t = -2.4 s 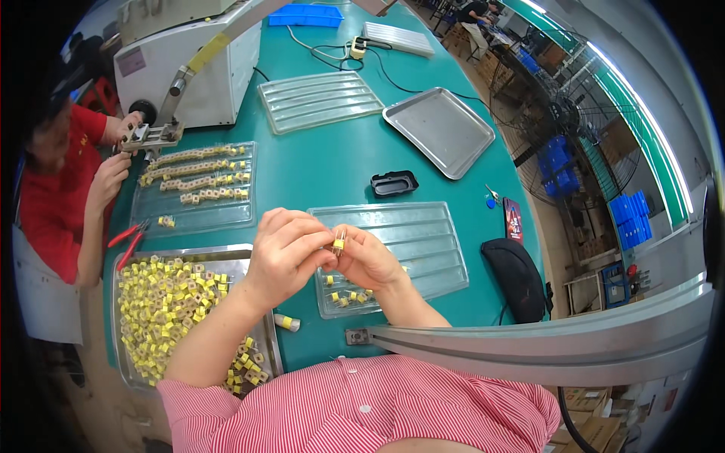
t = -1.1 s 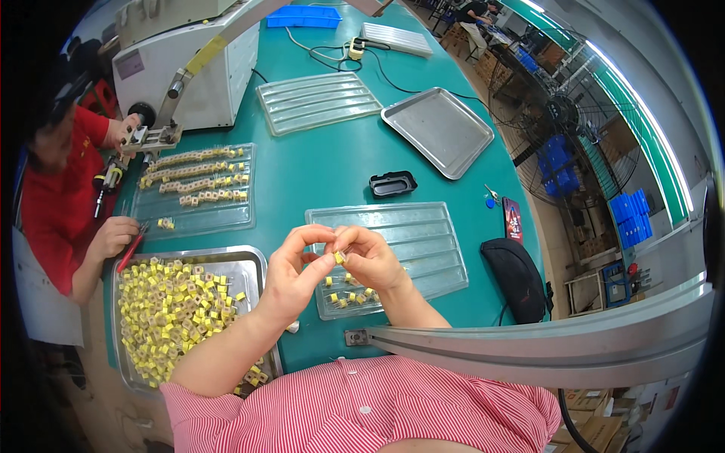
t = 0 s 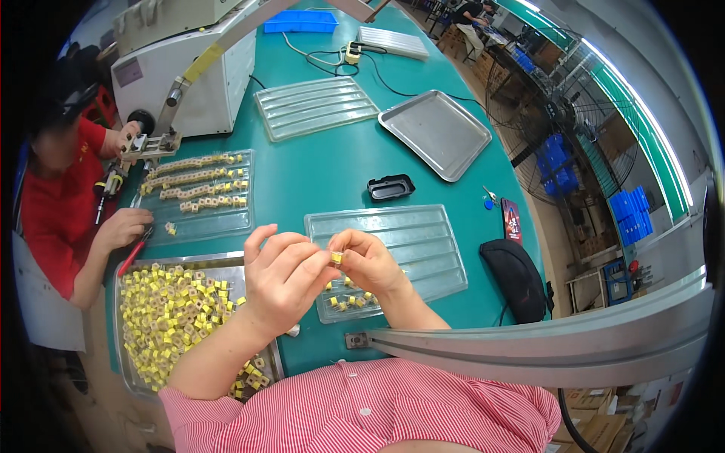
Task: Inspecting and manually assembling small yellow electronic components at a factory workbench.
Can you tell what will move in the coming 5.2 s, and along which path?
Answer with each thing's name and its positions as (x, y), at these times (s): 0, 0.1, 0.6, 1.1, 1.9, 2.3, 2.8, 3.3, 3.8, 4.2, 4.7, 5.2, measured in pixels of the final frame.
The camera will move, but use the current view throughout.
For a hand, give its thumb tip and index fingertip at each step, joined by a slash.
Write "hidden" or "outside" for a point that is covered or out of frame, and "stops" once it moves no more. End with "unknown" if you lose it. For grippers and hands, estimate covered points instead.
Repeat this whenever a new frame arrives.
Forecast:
small yellow component: (335, 258) (335, 257) (333, 261) (328, 255) (327, 257) (336, 246) (333, 244) (331, 243) (336, 248) (338, 257) (338, 267) (337, 266)
left hand: (333, 270)/(327, 257) (332, 270)/(325, 261) (328, 265)/(321, 261) (323, 261)/(319, 255) (321, 260)/(318, 257) (330, 256)/(322, 241) (328, 252)/(324, 245) (325, 254)/(323, 240) (330, 261)/(321, 236) (331, 266)/(326, 252) (327, 263)/(327, 262) (330, 273)/(331, 260)
right hand: (341, 254)/(332, 249) (339, 255)/(331, 250) (337, 258)/(329, 253) (332, 254)/(326, 250) (329, 258)/(326, 250) (339, 249)/(334, 237) (341, 238)/(329, 228) (338, 242)/(327, 231) (338, 245)/(329, 237) (343, 255)/(333, 246) (338, 270)/(333, 251) (340, 271)/(335, 247)

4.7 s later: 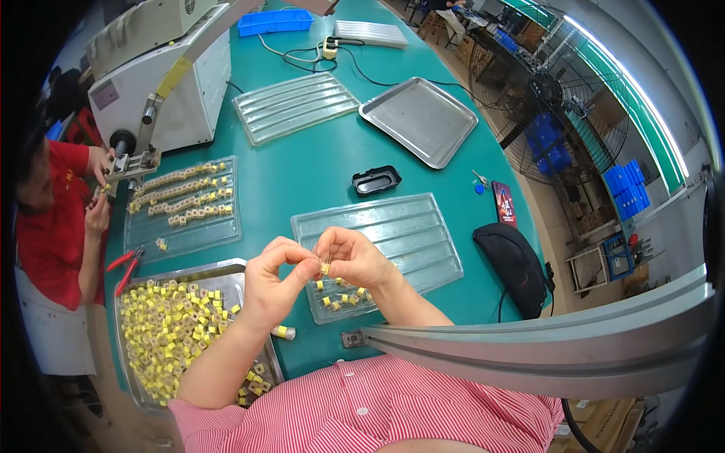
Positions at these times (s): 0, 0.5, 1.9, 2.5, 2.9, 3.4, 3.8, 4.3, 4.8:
small yellow component: (325, 268) (324, 267) (318, 269) (314, 277) (312, 278) (313, 282) (314, 288) stops
left hand: (313, 266)/(313, 264) (316, 275)/(316, 262) (316, 279)/(310, 265) (309, 279)/(300, 271) (305, 279)/(305, 268) (308, 283)/(307, 271) (309, 288)/(309, 278) (310, 286)/(310, 276) unknown
right hand: (326, 271)/(319, 252) (327, 272)/(321, 248) (324, 272)/(319, 248) (318, 285)/(311, 259) (319, 283)/(312, 256) (320, 287)/(313, 261) (322, 294)/(316, 266) (323, 288)/(316, 262) (327, 291)/(318, 265)

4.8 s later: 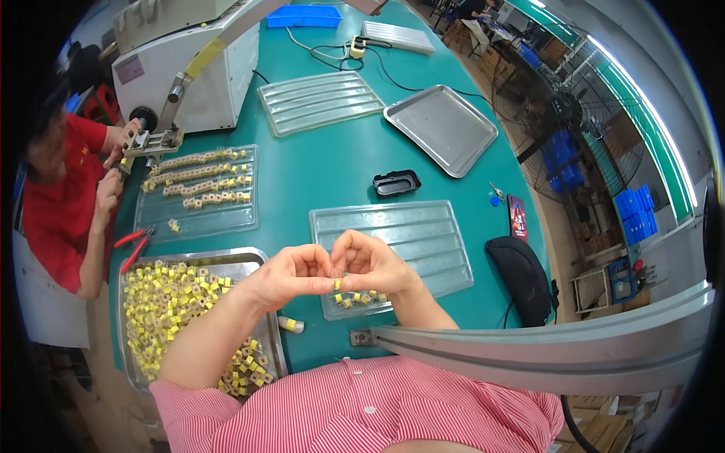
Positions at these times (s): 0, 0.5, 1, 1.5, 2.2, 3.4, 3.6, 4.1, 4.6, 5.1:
small yellow component: (338, 284) (338, 286) (342, 268) (340, 272) (327, 258) (194, 227) (179, 223) stops
right hand: (343, 287)/(336, 260) (342, 289)/(335, 260) (344, 273)/(341, 252) (344, 276)/(340, 256) (328, 265)/(325, 248) (442, 199)/(430, 195) (570, 228)/(562, 223) outside unknown

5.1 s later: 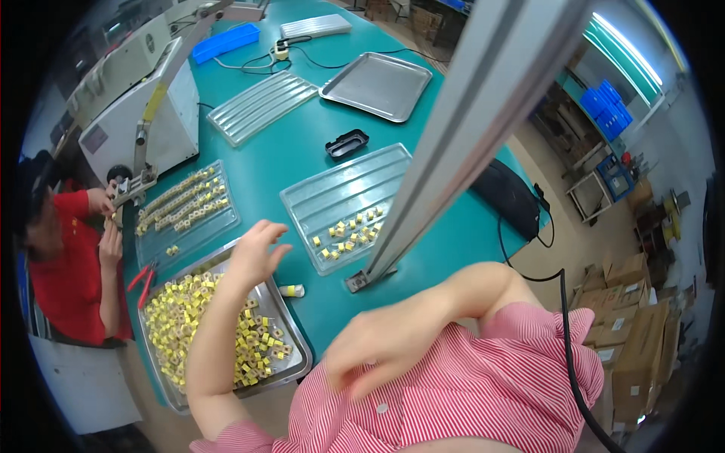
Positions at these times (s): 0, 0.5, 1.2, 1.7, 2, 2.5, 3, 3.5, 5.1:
handful of yellow components: hidden hidden hidden hidden (359, 215) (365, 177) (342, 181) (348, 191) (317, 219)
left hand: (280, 251)/(277, 234) (315, 243)/(315, 228) (329, 242)/(333, 230) (335, 243)/(331, 231) (333, 248)/(328, 233) (342, 246)/(333, 232) (332, 243)/(331, 236) (323, 232)/(322, 231) (284, 210)/(280, 205)
right hand: (360, 400)/(346, 390) (372, 211)/(369, 200) (360, 225)/(357, 210) (358, 224)/(357, 214) (359, 215)/(359, 209) (366, 155)/(351, 158) (340, 151)/(325, 160) (339, 165)/(329, 173) (300, 199)/(292, 206)

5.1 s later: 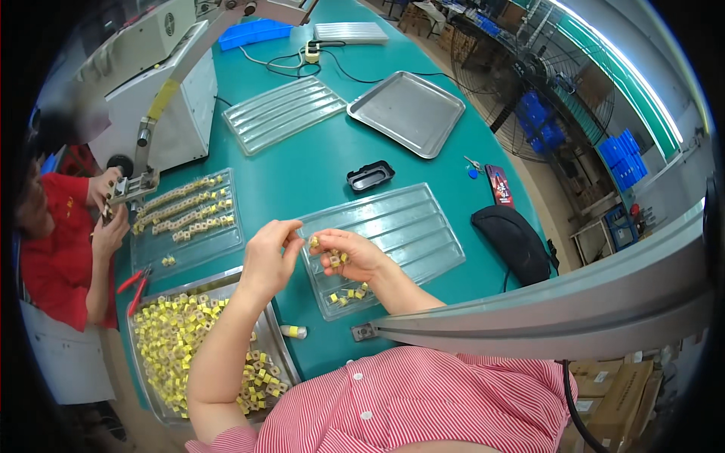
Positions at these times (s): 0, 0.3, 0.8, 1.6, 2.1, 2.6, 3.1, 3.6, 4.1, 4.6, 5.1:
handful of yellow components: (338, 258) (337, 259) (345, 263) (345, 250) (349, 249) (351, 250) (348, 247) (347, 246) (341, 253) (343, 251) (347, 254)
small yellow component: (314, 241) (314, 242) (323, 244) (332, 260) (333, 257) (337, 260) (331, 255) (328, 254) (322, 262) (321, 262) (326, 267)
left hand: (305, 247)/(302, 240) (305, 243)/(300, 232) (319, 259)/(310, 242) (322, 260)/(319, 256) (325, 265)/(319, 248) (327, 264)/(324, 252) (324, 261)/(319, 247) (322, 264)/(318, 252) (315, 265)/(306, 262) (315, 267)/(311, 260) (321, 271)/(315, 266)
right hand: (324, 234)/(313, 238) (321, 238)/(310, 240) (329, 240)/(316, 243) (340, 259)/(325, 253) (339, 257)/(328, 249) (341, 261)/(333, 253) (336, 260)/(328, 253) (334, 254)/(323, 247) (324, 264)/(317, 259) (328, 261)/(318, 256) (330, 270)/(323, 261)

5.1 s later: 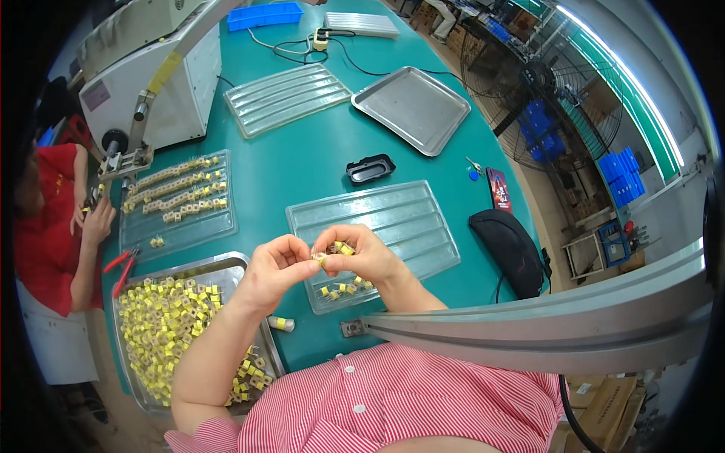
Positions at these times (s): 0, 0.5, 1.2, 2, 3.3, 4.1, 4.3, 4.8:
small yellow component: (321, 259) (319, 255) (318, 250) (323, 248) (319, 265) (322, 273) (321, 275) (319, 261)
left hand: (315, 264)/(309, 258) (314, 265)/(303, 251) (308, 260)/(306, 253) (310, 254)/(308, 250) (307, 262)/(310, 261) (309, 271)/(313, 271) (309, 272)/(314, 272) (318, 276)/(309, 261)
right hand: (324, 263)/(318, 254) (326, 249)/(314, 245) (324, 251)/(315, 245) (327, 246)/(318, 242) (323, 265)/(318, 258) (326, 272)/(320, 266) (326, 274)/(321, 268) (325, 260)/(318, 254)

